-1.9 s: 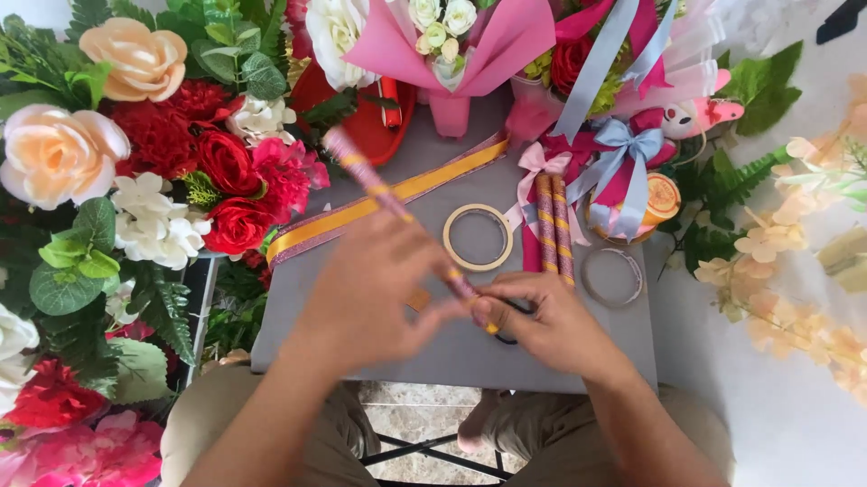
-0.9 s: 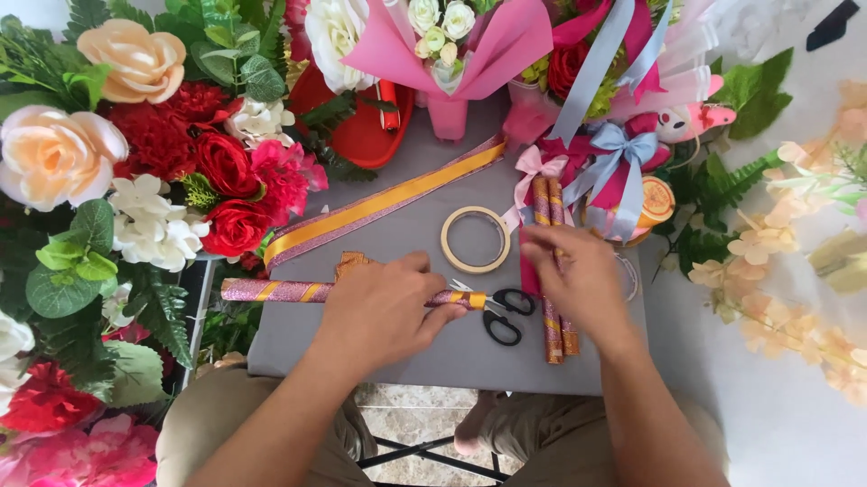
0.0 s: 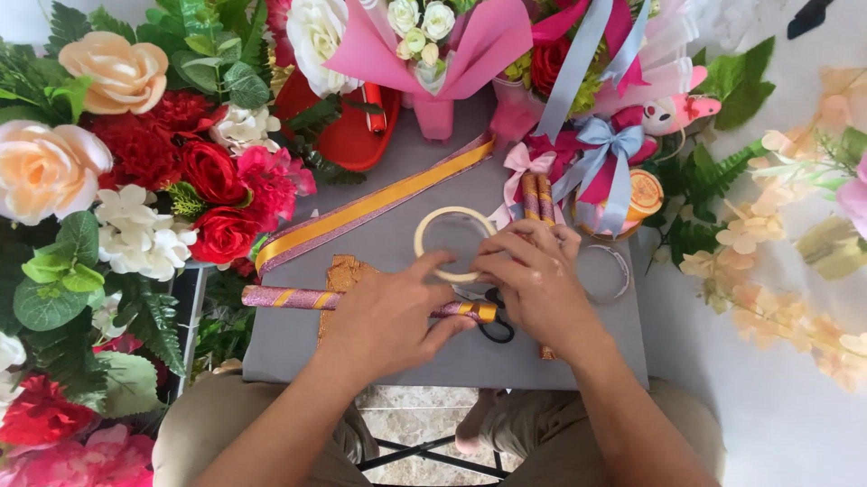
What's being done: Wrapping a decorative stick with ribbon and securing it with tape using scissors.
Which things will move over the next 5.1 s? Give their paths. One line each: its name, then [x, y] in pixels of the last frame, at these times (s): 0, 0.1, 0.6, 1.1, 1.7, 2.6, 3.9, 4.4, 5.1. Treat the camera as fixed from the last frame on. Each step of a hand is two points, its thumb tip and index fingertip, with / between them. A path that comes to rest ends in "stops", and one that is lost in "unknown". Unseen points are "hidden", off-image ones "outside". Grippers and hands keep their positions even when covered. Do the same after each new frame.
pink glitter stick wrapped with gold ribbon: [368, 303] [371, 306] [378, 302] [388, 305] [390, 306] [364, 277] [402, 303] [401, 303] [389, 300]
cream tape roll: [455, 243] [449, 248] [440, 238] [448, 244] [454, 249] [414, 206] [453, 235] stops
small black-handled scissors: [490, 315] [490, 315] [490, 315] [490, 315] [490, 315] [490, 305] [513, 266] stops
left hand: [466, 322]/[445, 310] [466, 327]/[443, 317] [476, 327]/[456, 309] [481, 332]/[460, 315] [482, 340]/[460, 327] [451, 298]/[434, 283] [463, 327]/[460, 318] [462, 327]/[462, 318] [445, 323]/[449, 313]
right hand: [480, 269]/[474, 273] [477, 274]/[471, 278] [489, 257]/[486, 239] [502, 248]/[496, 241] [507, 245]/[502, 243] [503, 324]/[508, 309] [495, 292]/[504, 263] [497, 290]/[503, 266] [501, 288]/[508, 276]

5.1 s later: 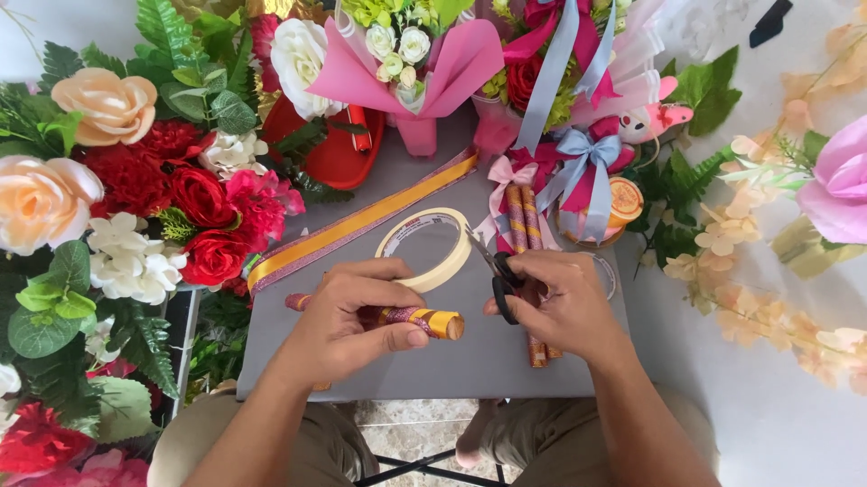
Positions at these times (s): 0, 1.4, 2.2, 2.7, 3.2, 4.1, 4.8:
pink glitter stick wrapped with gold ribbon: [375, 314] [333, 292] [330, 298] [334, 300] [333, 303] stops
cream tape roll: [424, 250] [374, 226] [387, 230] [395, 238] [395, 241] [402, 248] [400, 249]
small black-handled scissors: [499, 275] [465, 312] stops
left hand: [430, 335]/[434, 324] [411, 289]/[403, 285] [425, 306]/[410, 291] [430, 312]/[412, 297] [428, 315]/[410, 302] [442, 318]/[410, 319] [442, 316]/[407, 317]
right hand: [488, 298]/[495, 285] [478, 292]/[476, 284] [454, 289]/[447, 280] [455, 286]/[451, 281] [464, 273]/[462, 271] [450, 319]/[442, 283] [445, 308]/[432, 287]

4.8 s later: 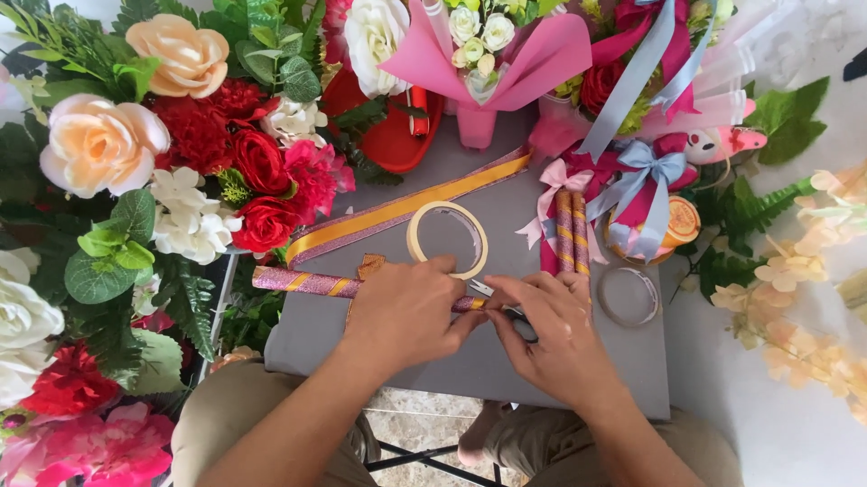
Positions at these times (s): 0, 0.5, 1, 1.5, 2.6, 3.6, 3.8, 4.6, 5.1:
pink glitter stick wrapped with gold ribbon: [373, 291] [371, 292] [381, 296] [395, 290] [398, 292] [398, 289] [415, 297] [378, 267] [385, 274]
cream tape roll: [447, 241] [446, 238] [458, 230] [476, 229] [466, 224] [475, 232] [494, 249] stops
left hand: [484, 314]/[445, 311] [482, 308]/[444, 307] [481, 312]/[463, 293] [494, 314]/[479, 293] [489, 313]/[478, 288] [490, 322]/[478, 297] [502, 339]/[490, 316] [478, 268]/[457, 253] [457, 276]/[466, 259]
right hand: [494, 307]/[485, 285] [494, 301]/[492, 280] [504, 299]/[510, 263] [509, 304]/[499, 293] [509, 302]/[500, 287] [525, 288]/[526, 261] [520, 286]/[508, 275] [472, 300]/[472, 290] [443, 303]/[435, 299]

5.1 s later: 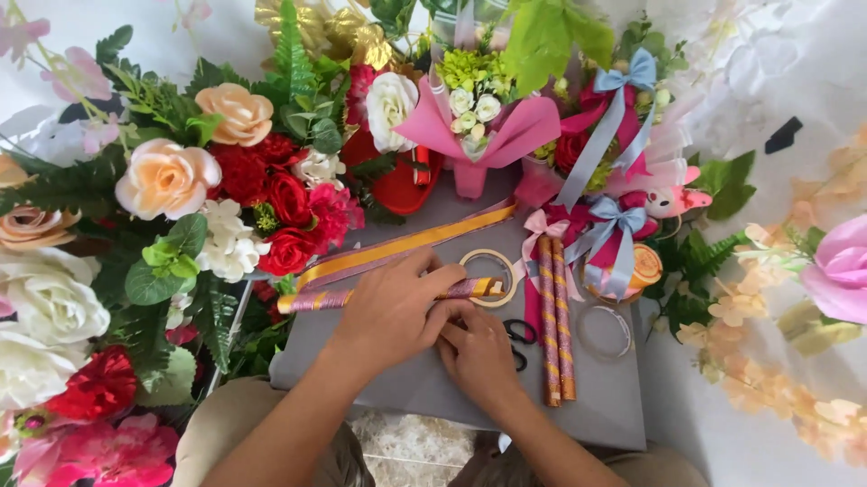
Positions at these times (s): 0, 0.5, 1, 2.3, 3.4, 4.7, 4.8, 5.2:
pink glitter stick wrapped with gold ribbon: [390, 294] [381, 306] [386, 322] [384, 324] [385, 325] [404, 348] [406, 348] [401, 341]
cream tape roll: [485, 277] [485, 277] [485, 277] [485, 277] [485, 277] [468, 302] [470, 303] [463, 293]
small orange ribbon piece: hidden [513, 313] [544, 318] [492, 304] [500, 319] [506, 376] [500, 388] [509, 363]
left hand: [451, 297]/[459, 283] [463, 291]/[446, 290] [468, 305]/[446, 301] [475, 313]/[453, 320] [485, 330]/[451, 327] [504, 376]/[486, 363] [502, 376]/[478, 363] [500, 365]/[465, 356]
right hand: [438, 328]/[431, 325] [507, 317]/[511, 290] [539, 335]/[547, 322] [490, 339]/[503, 292] [497, 330]/[497, 310] [504, 317]/[491, 326] [508, 320]/[493, 331] [513, 303]/[508, 289]

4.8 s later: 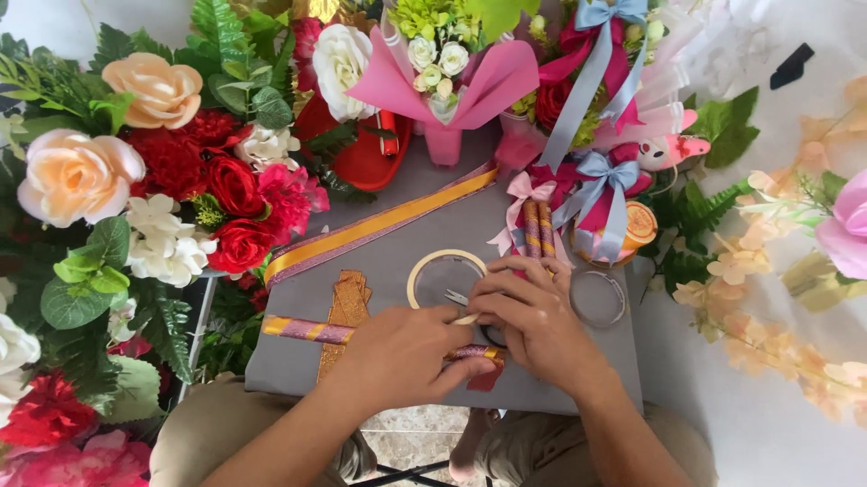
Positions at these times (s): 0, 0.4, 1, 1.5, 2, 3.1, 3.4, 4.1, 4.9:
pink glitter stick wrapped with gold ribbon: [382, 341] [375, 336] [377, 340] [367, 331] [360, 326] [375, 333] [376, 333] [373, 332] [361, 329]
cream tape roll: [448, 287] [440, 275] [445, 284] [432, 273] [423, 267] [436, 273] [437, 274] [434, 272] [424, 272]
small black-handled scissors: [481, 314] [481, 314] [481, 314] [481, 314] [492, 311] [499, 298] [499, 298] [498, 294] [508, 285]
small orange ribbon piece: [486, 375] [493, 348] [492, 359] [479, 349] [472, 345] [484, 357] [484, 360] [481, 357] [468, 355]
left hand: [487, 363]/[462, 349] [483, 353]/[447, 344] [490, 360]/[454, 349] [474, 346]/[440, 344] [462, 334]/[428, 344] [466, 344]/[427, 354] [466, 345]/[427, 357] [463, 342]/[416, 353] [455, 338]/[412, 354]
right hand: [489, 304]/[474, 317] [494, 284]/[488, 269] [496, 279]/[494, 281] [512, 282]/[505, 275] [498, 324]/[514, 323] [481, 333]/[512, 307] [483, 326]/[509, 311] [495, 313]/[504, 313] [515, 298]/[497, 310]

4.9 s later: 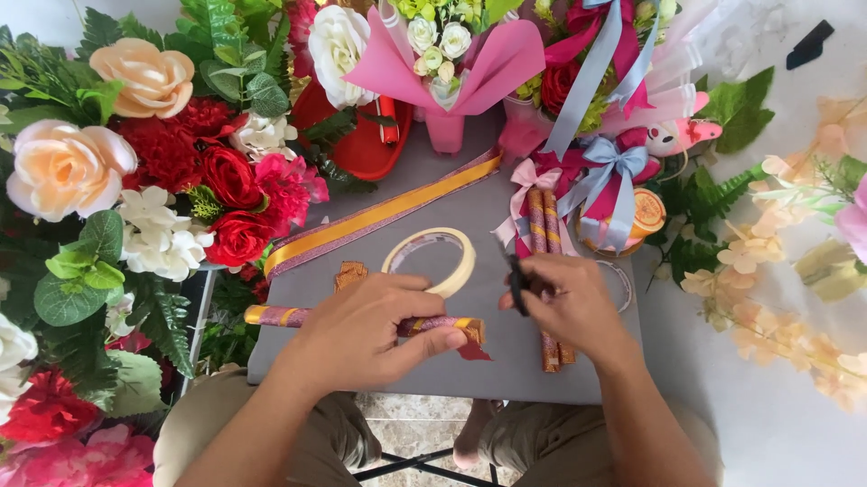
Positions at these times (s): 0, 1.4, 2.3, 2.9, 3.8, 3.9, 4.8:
pink glitter stick wrapped with gold ribbon: [364, 322] [344, 316] [349, 320] [342, 319] [334, 320] stops
cream tape roll: [428, 264] [410, 249] [415, 255] [408, 250] [398, 248] stops
small black-handled scissors: [516, 277] [466, 295] stops
small orange ribbon piece: [474, 348] [471, 318] [476, 322] [471, 314] [466, 306] [467, 304] [475, 296]
left hand: [461, 331]/[417, 347] [460, 322]/[426, 319] [465, 328]/[429, 323] [462, 321]/[430, 315] [459, 311]/[422, 312] stops
right hand: [521, 289]/[503, 301] [470, 273]/[473, 270] [472, 263]/[472, 264] [486, 291]/[484, 284] [476, 302]/[464, 275] [476, 300]/[464, 274] [471, 296]/[467, 266]

